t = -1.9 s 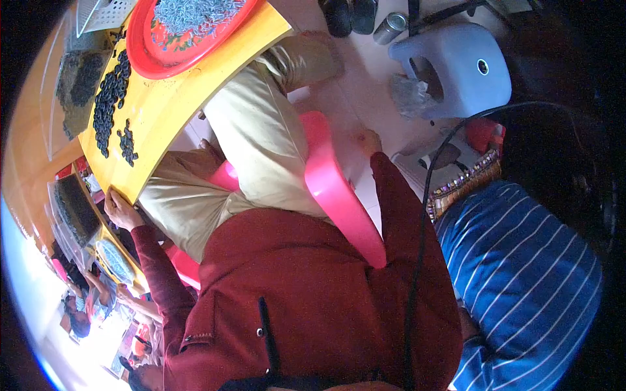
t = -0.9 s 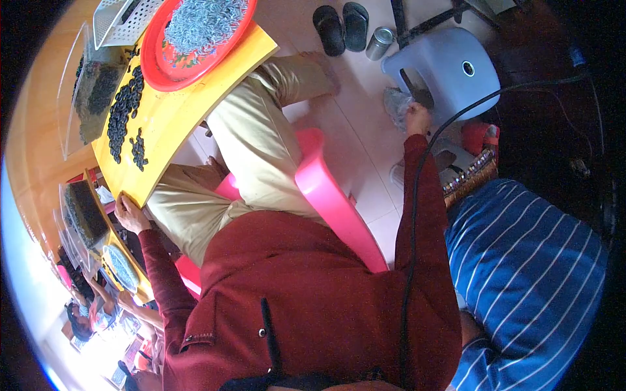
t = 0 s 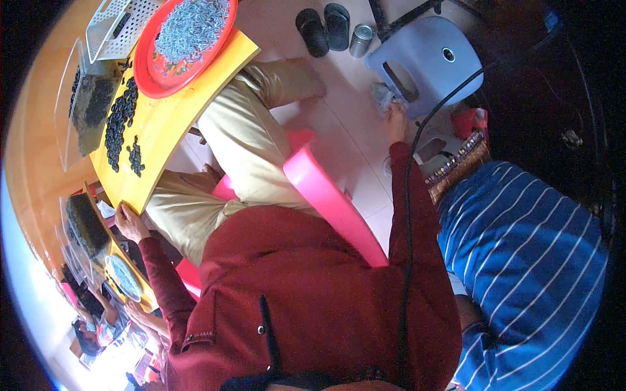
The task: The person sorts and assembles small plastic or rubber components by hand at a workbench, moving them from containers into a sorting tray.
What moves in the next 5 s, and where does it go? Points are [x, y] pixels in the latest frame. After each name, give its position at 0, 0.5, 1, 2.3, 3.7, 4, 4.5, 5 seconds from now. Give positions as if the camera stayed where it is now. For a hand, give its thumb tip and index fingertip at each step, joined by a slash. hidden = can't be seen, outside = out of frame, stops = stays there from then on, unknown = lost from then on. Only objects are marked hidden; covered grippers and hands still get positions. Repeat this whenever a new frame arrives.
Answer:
black oval plastic shell: hidden hidden hidden [327, 67] hidden hidden hidden [282, 8]
left hand: [123, 205]/[121, 203] [133, 206]/[133, 206] [124, 229]/[125, 228] [133, 217]/[130, 215] [134, 221]/[134, 217] [136, 228]/[137, 224] stops
right hand: [387, 109]/[389, 102] [414, 131]/[417, 134] [403, 128]/[407, 130] [329, 72]/[323, 59] [276, 27]/[276, 22] [283, 23]/[284, 19] stops

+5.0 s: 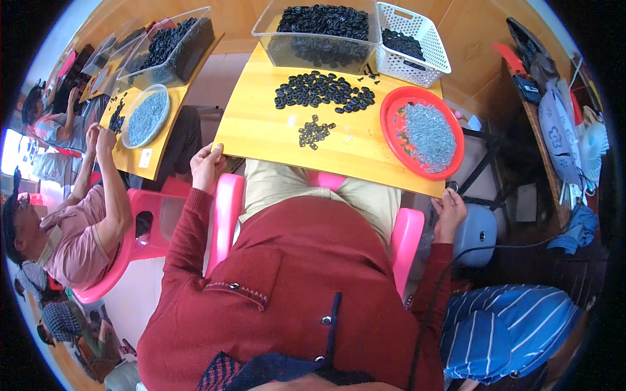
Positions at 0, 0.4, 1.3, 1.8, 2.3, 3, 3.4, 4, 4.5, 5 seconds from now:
small black square plastic insert: hidden hidden hidden hidden hidden hidden hidden [316, 172] [319, 170] [326, 161]
left hand: [220, 145]/[223, 143] [221, 146]/[221, 142] [303, 154]/[303, 146] [313, 163]/[313, 144] [317, 168]/[316, 146] [306, 177]/[315, 169] [316, 176]/[316, 170] [318, 179]/[319, 171] [320, 176]/[321, 168] [325, 167]/[327, 160]
right hand: [446, 191]/[447, 188] [453, 193]/[454, 191] [355, 131]/[356, 126] [345, 149]/[345, 143] [346, 153]/[346, 148] [357, 160]/[355, 154] [418, 159]/[419, 154] [418, 152]/[415, 149] [423, 150]/[418, 147] [411, 147]/[411, 145]

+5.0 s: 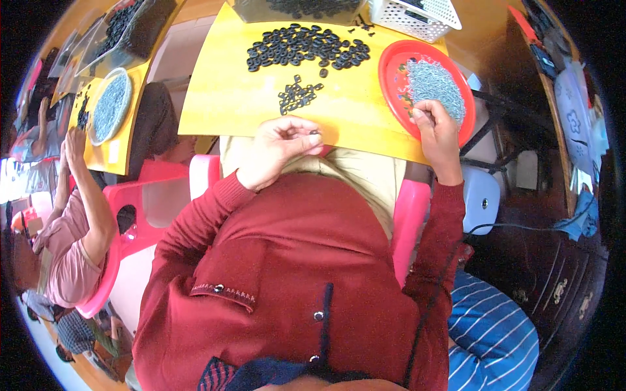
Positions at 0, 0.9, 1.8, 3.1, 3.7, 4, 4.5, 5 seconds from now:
small metal spring: [412, 114] [326, 133] [325, 134] stops
right hand: [417, 112]/[417, 110] [333, 130]/[330, 131] [332, 130]/[330, 133] [329, 133]/[325, 135] [329, 133]/[329, 137] [326, 134]/[327, 138] [331, 128]/[328, 129] [335, 78]/[331, 72]

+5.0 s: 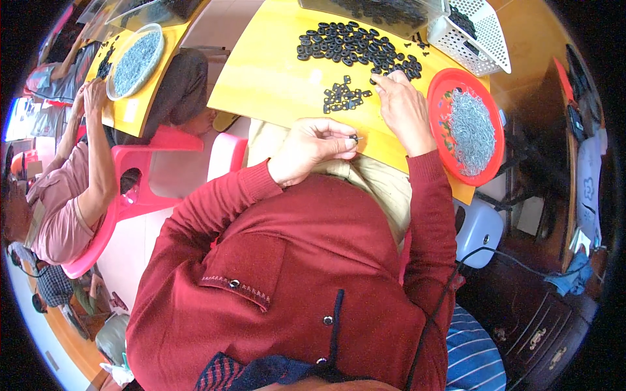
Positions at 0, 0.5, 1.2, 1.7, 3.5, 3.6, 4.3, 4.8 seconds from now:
black oval plastic shell: [374, 80] [381, 91] [389, 104] [378, 129] [368, 134] [368, 134] [367, 135] [364, 136]
right hand: [383, 89]/[380, 81] [387, 97]/[387, 92] [388, 111]/[390, 104] [374, 135]/[376, 122] [367, 144]/[365, 126] [367, 144]/[365, 126] [366, 146]/[363, 128] [364, 146]/[359, 128]

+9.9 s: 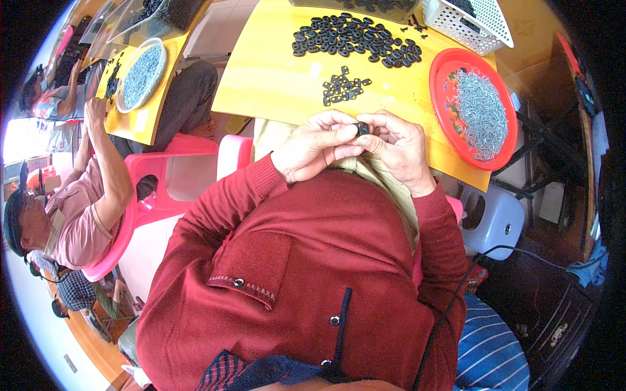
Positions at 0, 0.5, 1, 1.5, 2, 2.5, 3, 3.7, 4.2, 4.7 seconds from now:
black oval plastic shell: [362, 129] [360, 131] [360, 132] [366, 133] [499, 30] hidden hidden hidden hidden hidden
small black square plastic insert: [367, 82] [367, 82] [367, 82] [367, 82] [367, 82] [367, 82] [366, 83] [349, 120] hidden hidden
left hand: [346, 130]/[353, 123] [346, 130]/[350, 126] [349, 130]/[350, 130] [348, 128]/[353, 129] [351, 134]/[355, 135] [355, 140]/[355, 137] [355, 143]/[353, 140] [345, 127]/[350, 116] [344, 131]/[351, 124] [349, 136]/[356, 129]
right hand: [362, 139]/[359, 122] [359, 139]/[357, 125] [356, 142]/[356, 128] [368, 136]/[368, 128] [499, 34]/[506, 28] [429, 49]/[431, 42] [376, 88]/[373, 81] [362, 121]/[362, 123] [430, 115]/[433, 111] [453, 101]/[454, 94]

